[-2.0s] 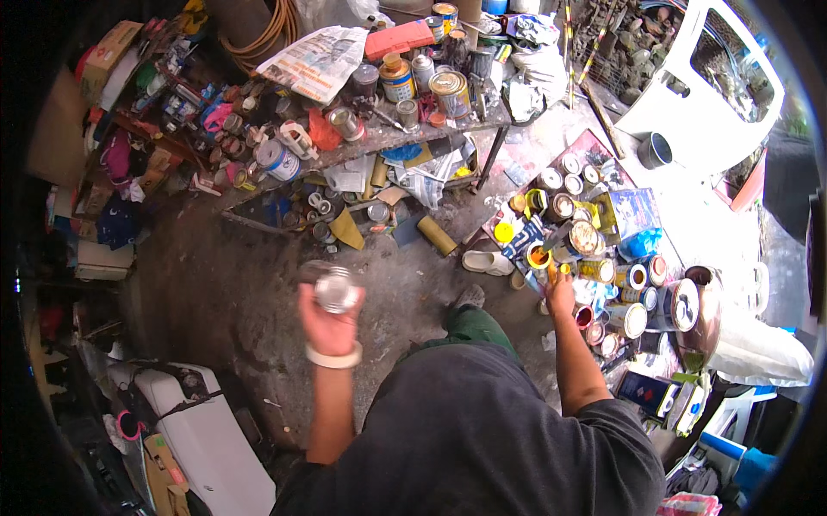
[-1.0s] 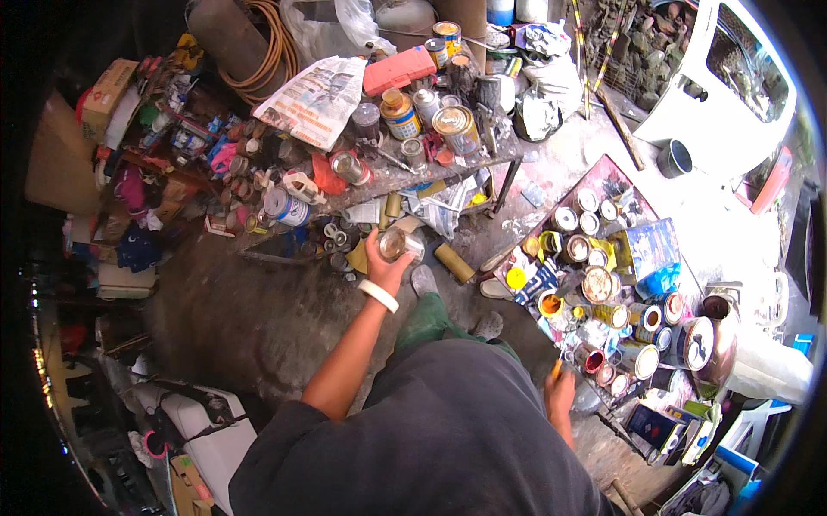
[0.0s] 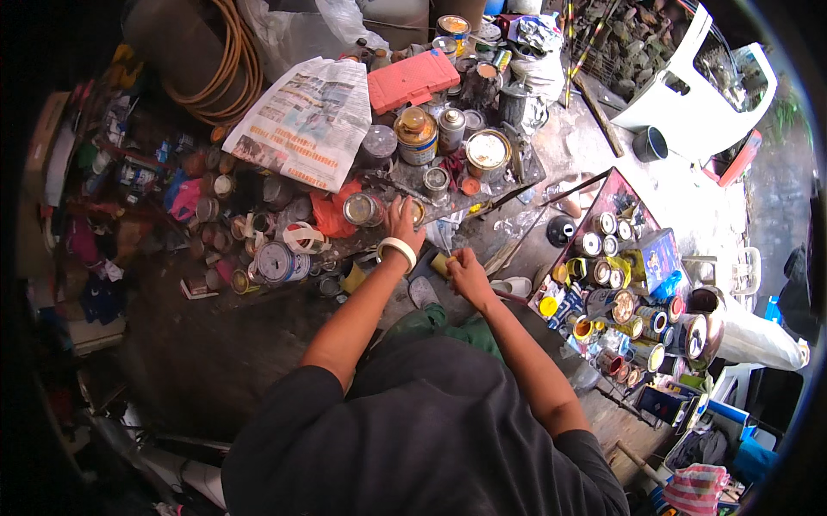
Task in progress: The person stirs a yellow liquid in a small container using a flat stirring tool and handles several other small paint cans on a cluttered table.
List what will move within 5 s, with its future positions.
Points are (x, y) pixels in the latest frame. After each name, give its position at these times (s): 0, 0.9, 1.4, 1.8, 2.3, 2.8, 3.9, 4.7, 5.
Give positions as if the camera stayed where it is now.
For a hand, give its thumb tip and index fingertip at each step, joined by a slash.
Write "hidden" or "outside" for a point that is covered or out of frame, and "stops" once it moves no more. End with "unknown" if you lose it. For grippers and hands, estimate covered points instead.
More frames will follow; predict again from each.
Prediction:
small metal paint can: (411, 213) (411, 214) (410, 214) (405, 214) (399, 212) (399, 212) (494, 259) (568, 336) (584, 350)
round metal can lid: (412, 210) (413, 211) (412, 212) (407, 210) (388, 205) (392, 207) (471, 243) (557, 311) (552, 298)
yellow-handled screwdriver: (448, 255) (424, 231) (427, 232) (429, 229) (449, 199) (451, 208) stops
left hand: (422, 229)/(405, 195) (416, 226)/(409, 204) (416, 226)/(408, 202) (412, 223)/(401, 199) (393, 212)/(385, 194) (396, 218)/(389, 204) (452, 244)/(460, 238) (539, 304)/(546, 303) (533, 292)/(544, 286)
right hand: (449, 262)/(452, 255) (425, 244)/(425, 237) (433, 251)/(430, 234) (439, 254)/(434, 234) (441, 213)/(449, 197) (432, 225)/(453, 208) (485, 275)/(521, 249) (557, 343)/(594, 332) (572, 353)/(606, 351)

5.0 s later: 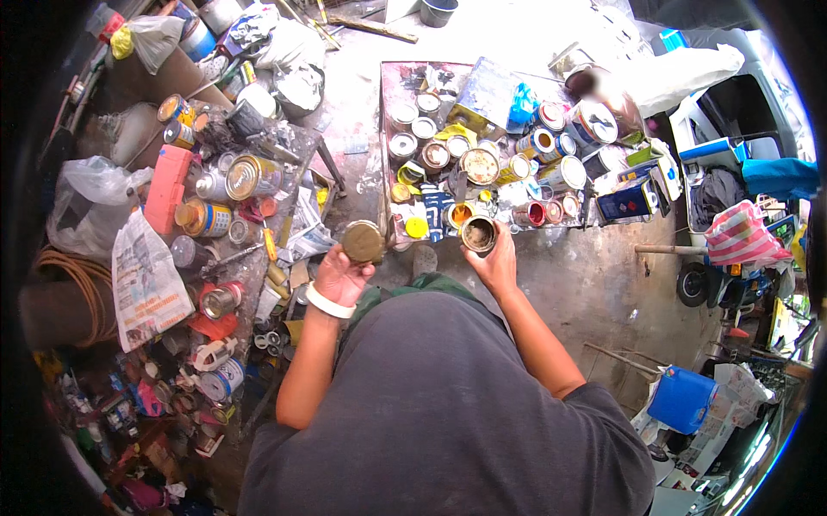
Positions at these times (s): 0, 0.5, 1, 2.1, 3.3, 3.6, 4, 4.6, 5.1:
small metal paint can: (478, 235) (488, 227) (486, 223) (485, 221) (487, 226) (488, 227) (499, 225) (347, 246) (357, 241)
round metal can lid: (362, 243) (322, 249) (318, 253) hidden (318, 251) (322, 248) (331, 253) (329, 248) (353, 241)
left hand: (338, 256)/(344, 242) (302, 269)/(311, 250) (297, 274)/(305, 261) unknown
right hand: (465, 250)/(496, 220) (481, 243)/(501, 212) (482, 241)/(499, 208) (482, 241)/(496, 206) (478, 239)/(500, 214) (476, 239)/(502, 216) (479, 237)/(510, 216) (349, 269)/(346, 221) (357, 265)/(357, 218)

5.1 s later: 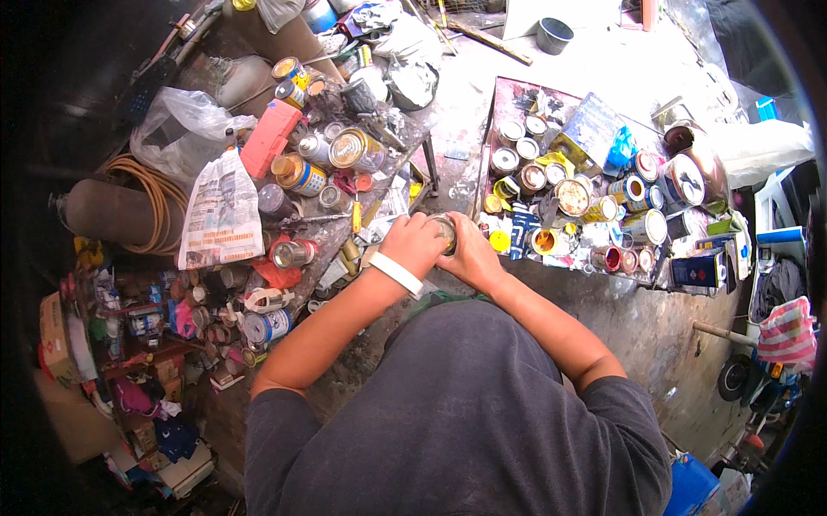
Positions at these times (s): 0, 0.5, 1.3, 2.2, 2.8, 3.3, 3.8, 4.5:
small metal paint can: (443, 236) (440, 231) (437, 240) (459, 255) (615, 192) (599, 190) hidden hidden
round metal can lid: (442, 233) (439, 228) (437, 236) (460, 252) (614, 191) (598, 189) hidden hidden
left hand: (434, 255)/(437, 244) (447, 233)/(420, 215) (435, 239)/(414, 216) (458, 255)/(442, 228) (509, 249)/(491, 231) (504, 305)/(487, 295) (535, 296)/(505, 271) (548, 253)/(524, 234)
right hand: (438, 257)/(451, 214) (438, 250)/(454, 206) (446, 237)/(454, 212) (463, 254)/(476, 234) (622, 190)/(627, 176) (603, 183)/(602, 175) (595, 197)/(591, 189) (559, 239)/(558, 234)

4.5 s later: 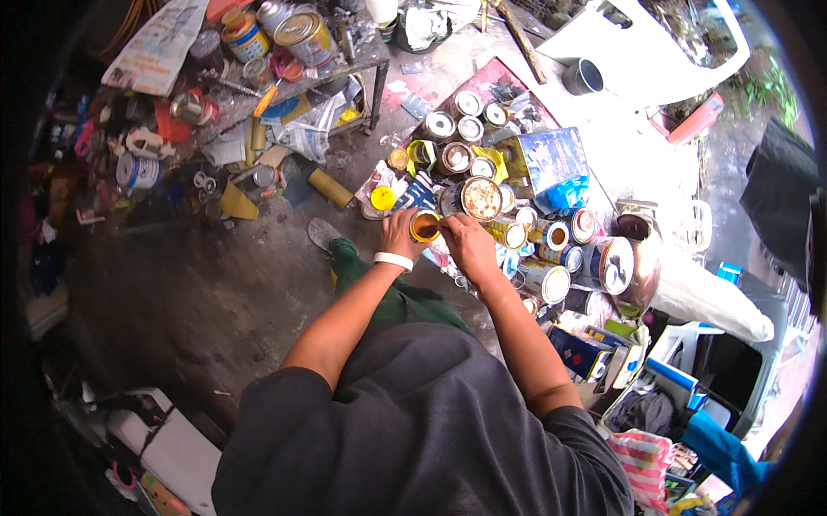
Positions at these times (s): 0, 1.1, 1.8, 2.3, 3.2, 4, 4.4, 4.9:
small yellow paint container: (425, 227) (425, 236) (430, 263) (431, 264) (440, 262) stops
flat metal stirring blade: (438, 227) (436, 247) (446, 269) (455, 265) (458, 283) (468, 278) (482, 256) (503, 258)
left hand: (429, 242)/(415, 208) (432, 247)/(418, 213) (428, 271)/(420, 231) (428, 272)/(421, 230) (432, 269)/(426, 227) (436, 268)/(431, 225) (438, 263)/(428, 224) (441, 273)/(432, 228)
right hand: (443, 231)/(445, 225) (443, 258)/(443, 249) (454, 282)/(451, 266) (460, 281)/(459, 267) (465, 291)/(464, 277) (475, 288)/(473, 272) (513, 255)/(510, 246) (546, 255)/(541, 248)

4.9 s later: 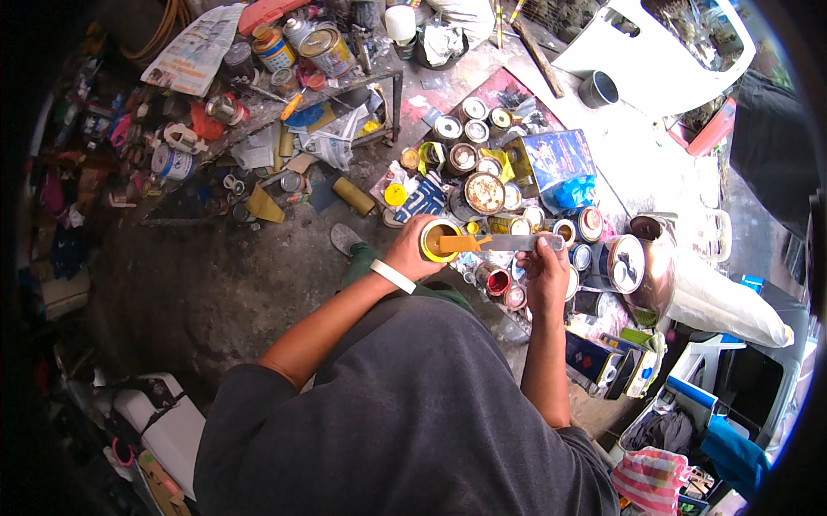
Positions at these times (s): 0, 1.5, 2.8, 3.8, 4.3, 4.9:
small yellow paint container: (441, 241) (448, 247) (445, 247) (447, 262) (441, 275) (443, 283)
flat metal stirring blade: (501, 243) (493, 242) (459, 261) (475, 271) (446, 299) (475, 319)
left hand: (445, 260)/(436, 216) (449, 270)/(449, 221) (448, 268)/(444, 223) (440, 284)/(456, 239) (434, 291)/(456, 254) (430, 298)/(459, 265)
right hand: (543, 240)/(539, 235) (523, 238)/(520, 233) (473, 271)/(469, 255) (472, 286)/(481, 278) (449, 311)/(456, 302) (504, 345)/(502, 339)

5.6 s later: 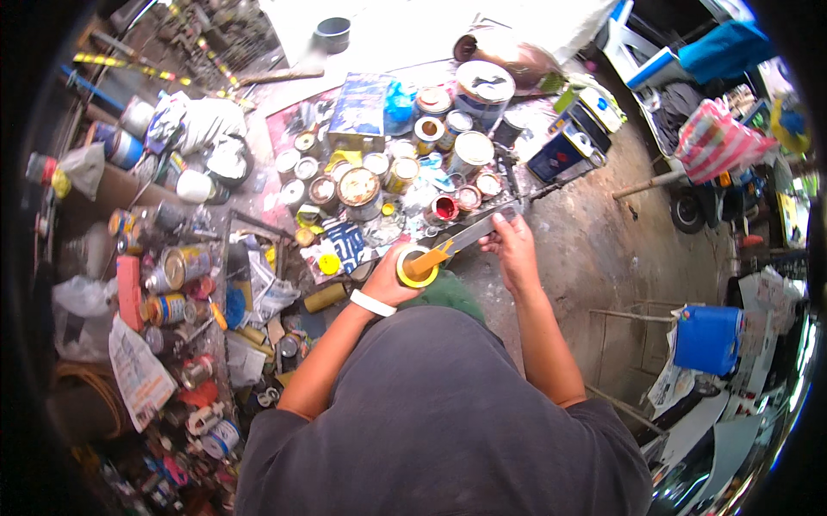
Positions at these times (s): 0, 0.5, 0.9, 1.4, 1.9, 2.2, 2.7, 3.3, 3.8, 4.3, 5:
small yellow paint container: (416, 266) (445, 261) (523, 252) (607, 247) (604, 204) (586, 194) (577, 194) (570, 190) (568, 191) (544, 184) (540, 177)
flat metal stirring blade: (465, 237) (495, 240) (576, 238) (645, 236) (632, 177) (605, 154) (593, 155) (550, 188) (548, 190) (520, 174) (514, 163)
left hand: (423, 288)/(416, 246) (446, 285)/(448, 242) (517, 273)/(528, 234) (604, 266)/(612, 231) (605, 220)/(603, 189) (593, 211)/(580, 178) (591, 203)/(566, 182) (582, 187)/(558, 187) (581, 188)/(554, 190) (557, 187)/(529, 179) (554, 182)/(524, 169)
right hand: (498, 215)/(492, 215) (522, 224)/(518, 225) (603, 230)/(596, 232) (661, 228)/(655, 230) (640, 162)/(634, 164) (608, 139)/(604, 144) (600, 149)/(590, 149) (659, 162)/(647, 164) (609, 134)/(601, 110) (575, 135)/(578, 103) (574, 134)/(581, 103)

